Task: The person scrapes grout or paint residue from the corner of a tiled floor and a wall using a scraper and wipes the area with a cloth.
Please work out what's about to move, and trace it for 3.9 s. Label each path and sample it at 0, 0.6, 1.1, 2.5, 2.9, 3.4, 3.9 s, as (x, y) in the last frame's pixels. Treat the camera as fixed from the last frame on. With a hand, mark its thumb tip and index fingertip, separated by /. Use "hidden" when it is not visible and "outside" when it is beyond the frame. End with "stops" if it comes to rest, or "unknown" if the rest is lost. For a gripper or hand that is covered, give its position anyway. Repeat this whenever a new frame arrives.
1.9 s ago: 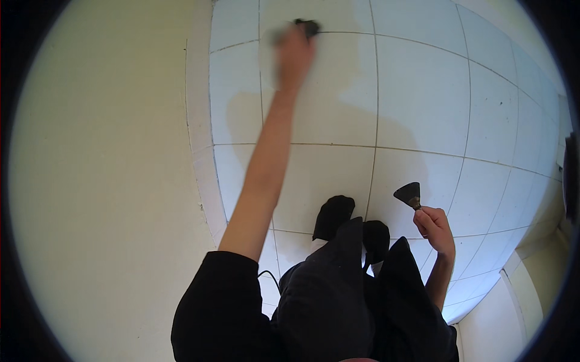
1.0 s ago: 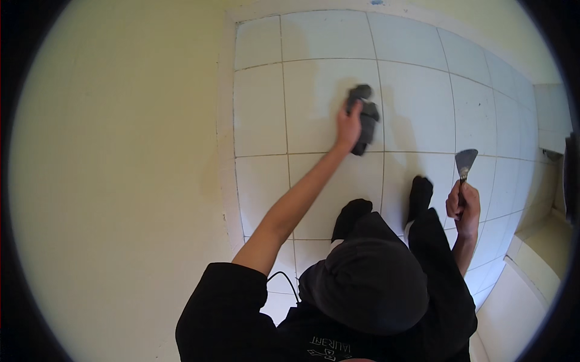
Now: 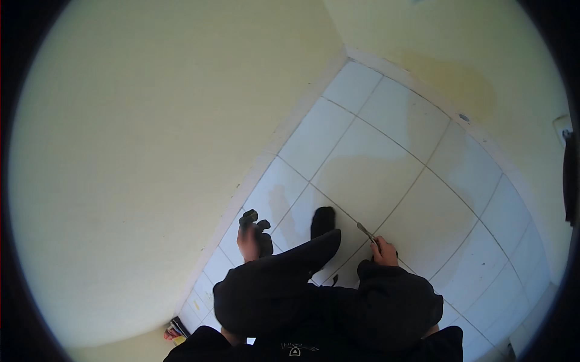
dark gray cloth: (257, 232) (292, 171) (355, 97) (362, 85) (419, 118) (473, 213) (359, 88)
metal scraper: (368, 233) (383, 237) (377, 241) (381, 246) stops
left hand: (251, 225)/(252, 217) (288, 158)/(278, 157) (360, 91)/(355, 82) (371, 79)/(367, 74) (430, 129)/(432, 114) (485, 201)/(484, 203) (367, 82)/(361, 79)
right hand: (372, 246)/(375, 243) (382, 248)/(384, 245) (379, 250)/(383, 247) (379, 253)/(382, 257) stops

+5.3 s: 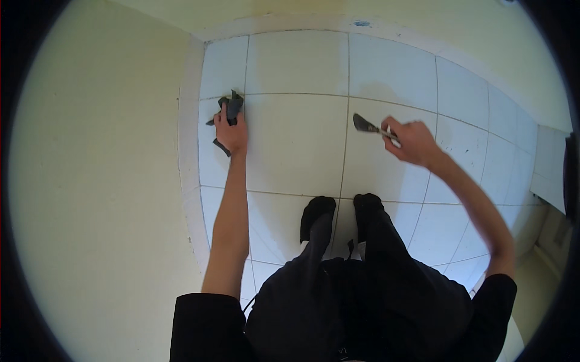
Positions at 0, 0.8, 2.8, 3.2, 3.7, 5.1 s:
dark gray cloth: (228, 116) (236, 116) (237, 115) (226, 119) (227, 120) (250, 125)
metal scraper: (374, 129) (341, 80) (341, 70) (347, 84) (336, 110) (217, 83)
left hand: (238, 112)/(226, 103) (248, 114)/(236, 103) (248, 112)/(235, 102) (238, 111)/(221, 105) (239, 112)/(225, 104) (270, 125)/(257, 109)
right hand: (388, 139)/(389, 129) (353, 101)/(346, 79) (347, 80)/(346, 75) (357, 95)/(355, 100) (344, 118)/(351, 118) (225, 86)/(219, 82)

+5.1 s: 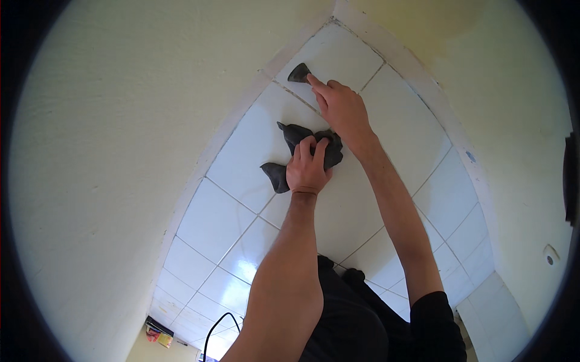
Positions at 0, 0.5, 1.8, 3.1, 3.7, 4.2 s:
metal scraper: (308, 79) (307, 74) (314, 54) (334, 31) (348, 55) (355, 49)
right hand: (316, 92)/(311, 79) (313, 87)/(310, 77) (320, 63)/(321, 62) (336, 40)/(334, 33) (351, 67)/(351, 54) (357, 58)/(355, 49)

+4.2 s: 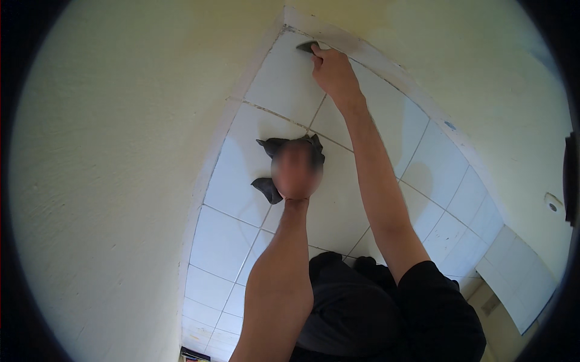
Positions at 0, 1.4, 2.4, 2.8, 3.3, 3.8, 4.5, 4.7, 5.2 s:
metal scraper: (314, 51) (314, 48) (304, 41) (301, 42) (296, 38) (296, 45) (296, 38) (294, 36) (288, 41)
right hand: (317, 59)/(313, 51) (314, 53)/(310, 46) (303, 47)/(299, 39) (303, 46)/(298, 40) (297, 41)/(294, 34) (299, 46)/(298, 42) (297, 45)/(295, 38) (296, 42)/(293, 34) (291, 47)/(289, 41)

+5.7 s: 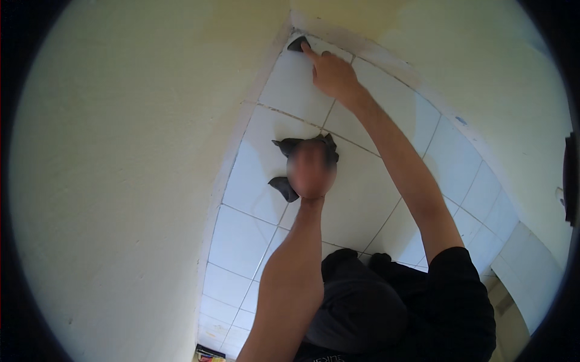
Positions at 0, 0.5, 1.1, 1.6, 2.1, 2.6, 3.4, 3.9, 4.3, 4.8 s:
metal scraper: (304, 49) (316, 64) stops
left hand: (325, 168)/(319, 145) (322, 160)/(313, 141) (322, 152)/(317, 136) (320, 153)/(314, 137) (318, 153)/(312, 137) (320, 153)/(314, 137) (313, 156)/(307, 141) (324, 153)/(317, 137) (322, 152)/(316, 136) (315, 150)/(313, 132)
right hand: (319, 71)/(307, 47) (380, 136)/(377, 130) unknown

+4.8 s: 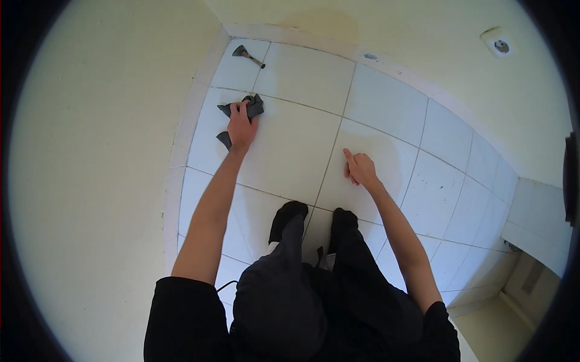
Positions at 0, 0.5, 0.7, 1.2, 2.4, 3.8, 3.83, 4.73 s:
metal scraper: (248, 55) (248, 55) (248, 55) (248, 55) (249, 61) (232, 70) (230, 70) (235, 54)
left hand: (254, 116)/(249, 101) (239, 139)/(241, 120) (237, 142)/(240, 123) (239, 144)/(243, 125) (252, 149)/(254, 128) stops
right hand: (347, 149)/(351, 176) (345, 164)/(350, 174) (345, 168)/(350, 176) (346, 172)/(351, 178) (256, 71)/(259, 63) (234, 75)/(232, 79) (234, 74)/(231, 77) (232, 55)/(230, 61)

